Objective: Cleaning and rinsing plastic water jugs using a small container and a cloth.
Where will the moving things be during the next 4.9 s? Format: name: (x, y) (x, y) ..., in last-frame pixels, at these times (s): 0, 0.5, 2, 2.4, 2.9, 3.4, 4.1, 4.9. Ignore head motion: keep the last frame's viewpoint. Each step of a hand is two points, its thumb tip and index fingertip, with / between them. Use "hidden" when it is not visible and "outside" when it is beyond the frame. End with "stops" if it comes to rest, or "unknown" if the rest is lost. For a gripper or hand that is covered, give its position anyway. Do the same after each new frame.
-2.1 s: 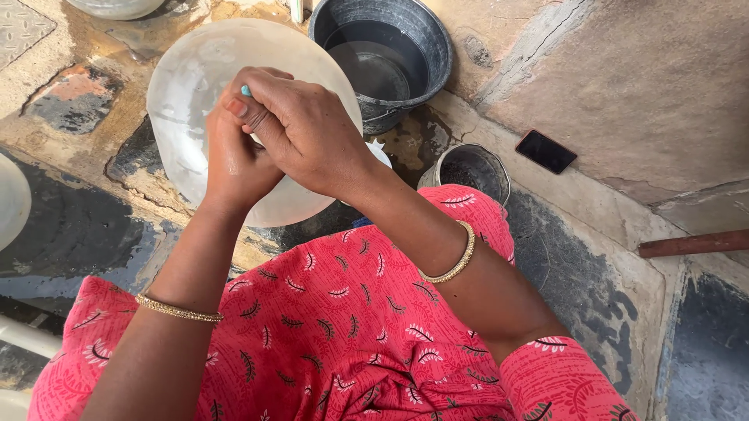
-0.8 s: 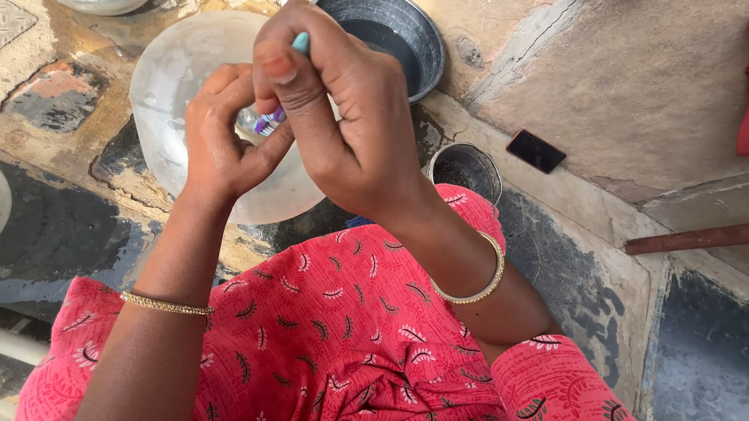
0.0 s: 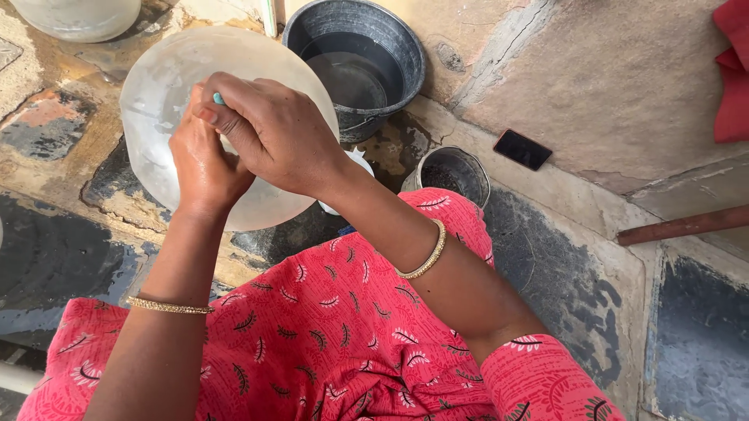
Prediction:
large clear plastic water jug: (228, 129) (213, 140) (219, 142) (203, 139) (211, 140) (210, 136) (218, 137) (215, 141)
purple and teal toothbrush: (219, 102) (243, 110) (98, 140) (138, 109) (141, 101) (103, 115) (184, 108) hidden
left hand: (255, 118)/(234, 91) (278, 138)/(234, 69) (265, 166)/(249, 120) (267, 134)/(240, 95) (265, 136)/(241, 123) (253, 131)/(241, 110) (260, 168)/(249, 115) (272, 141)/(248, 106)
right hand: (206, 112)/(214, 104) (210, 106)/(220, 112) (206, 110)/(220, 121) (206, 89)/(213, 105) (186, 106)/(212, 119) (187, 114)/(202, 112) (206, 105)/(211, 110) (195, 104)/(220, 118)

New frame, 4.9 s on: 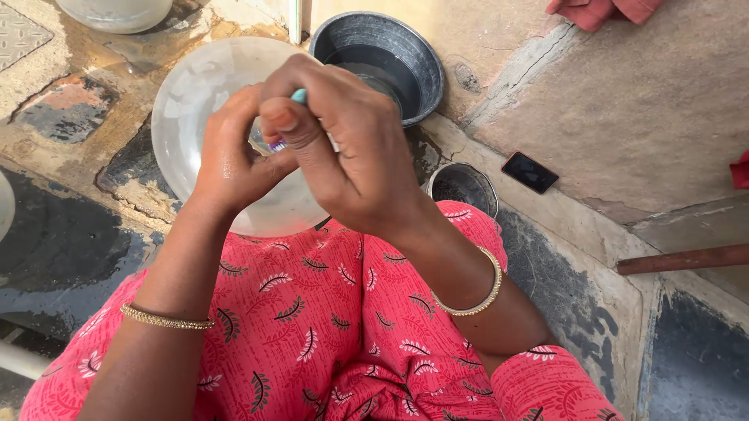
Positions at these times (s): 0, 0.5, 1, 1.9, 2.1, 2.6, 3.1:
large clear plastic water jug: (252, 137) (184, 134) (161, 131) (168, 130) (150, 139) (131, 148) (121, 165)
purple and teal toothbrush: (289, 119) (375, 127) (426, 261) (405, 258) stops
blue scrubbing cloth: (360, 234) (360, 234) (360, 234) (354, 254) (293, 226) outside outside
left hand: (305, 140)/(286, 105) (196, 132)/(167, 87) (164, 114)/(123, 76) (166, 107)/(121, 85) (140, 92)/(99, 91) (83, 109)/(50, 110) (50, 117)/(32, 124)
right hand: (261, 102)/(275, 116) (381, 119)/(373, 132) (374, 288)/(382, 284) (352, 245)/(348, 234) (316, 217)/(309, 208) (190, 195)/(187, 189) (134, 161)/(106, 110)

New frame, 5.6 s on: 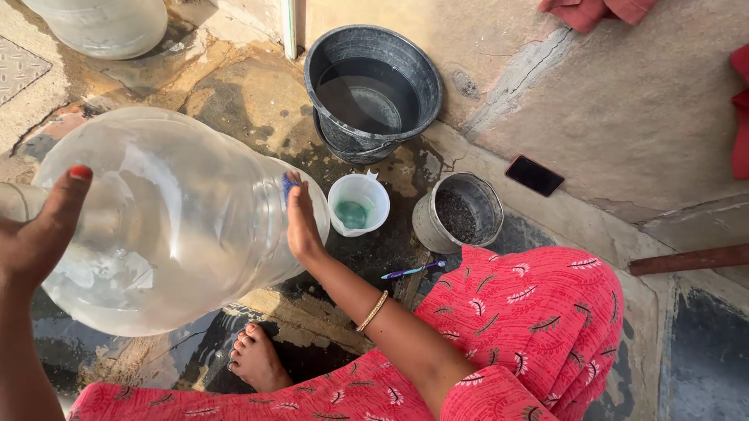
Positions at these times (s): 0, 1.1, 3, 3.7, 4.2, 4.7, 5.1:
large clear plastic water jug: (176, 220) (174, 235) hidden hidden (165, 240) (159, 232) (160, 232)
blue scrubbing cloth: (289, 187) (269, 193) (211, 228) (276, 203) (281, 238) (267, 243) (202, 311)
left hand: (34, 186)/(28, 187) (34, 222)/(14, 215) unknown
right hand: (297, 193)/(291, 174) (281, 209)/(277, 179) (215, 256)/(226, 208) (261, 211)/(292, 184) (258, 280)/(283, 221) (248, 291)/(272, 229) (202, 365)/(196, 302)

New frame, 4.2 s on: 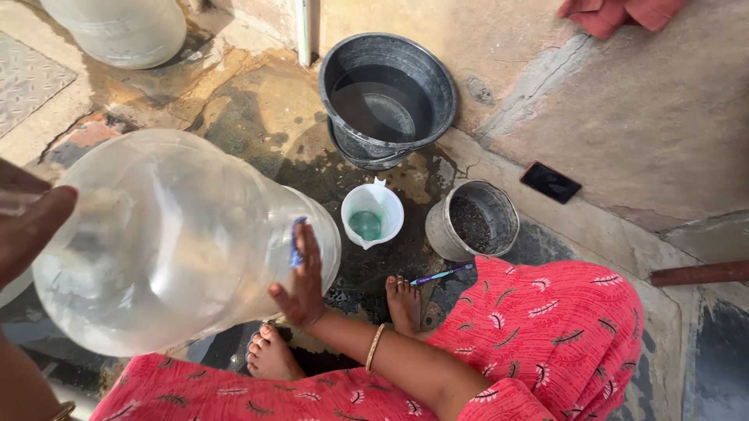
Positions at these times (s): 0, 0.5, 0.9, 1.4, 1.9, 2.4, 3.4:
large clear plastic water jug: (181, 242) (178, 235) (179, 235) (180, 230) (152, 246) (165, 239) (182, 226)
blue scrubbing cloth: (297, 242) (283, 246) (219, 314) (153, 300) (97, 306) (36, 314) (271, 202)
left hand: (72, 196)/(60, 206) (53, 191)/(32, 190) (63, 185)/(39, 182) (84, 170)/(62, 165) (65, 140)/(56, 151) (74, 146)/(71, 160) (25, 158)/(24, 151)
right hand: (274, 284)/(299, 225) (263, 295)/(288, 233) (217, 369)/(213, 305) (146, 358)/(138, 283) (130, 169)/(138, 167) (61, 336)/(24, 274) (274, 225)/(271, 196)

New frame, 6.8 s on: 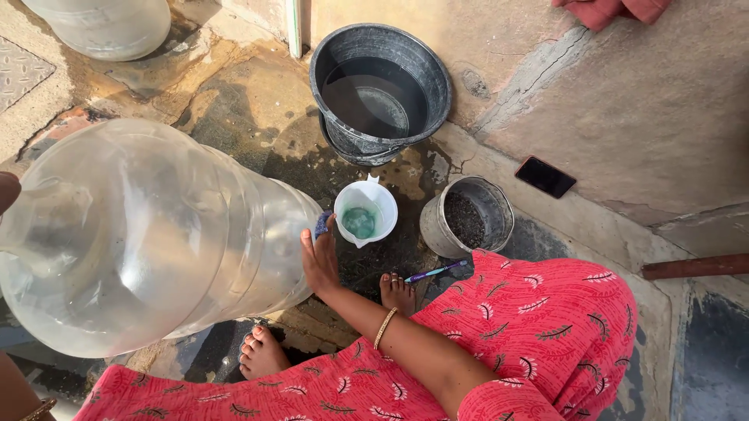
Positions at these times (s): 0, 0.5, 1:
blue scrubbing cloth: (322, 225) (301, 209) (300, 201)
right hand: (303, 230)/(330, 211) (286, 225)/(313, 199) (282, 222)/(305, 192)

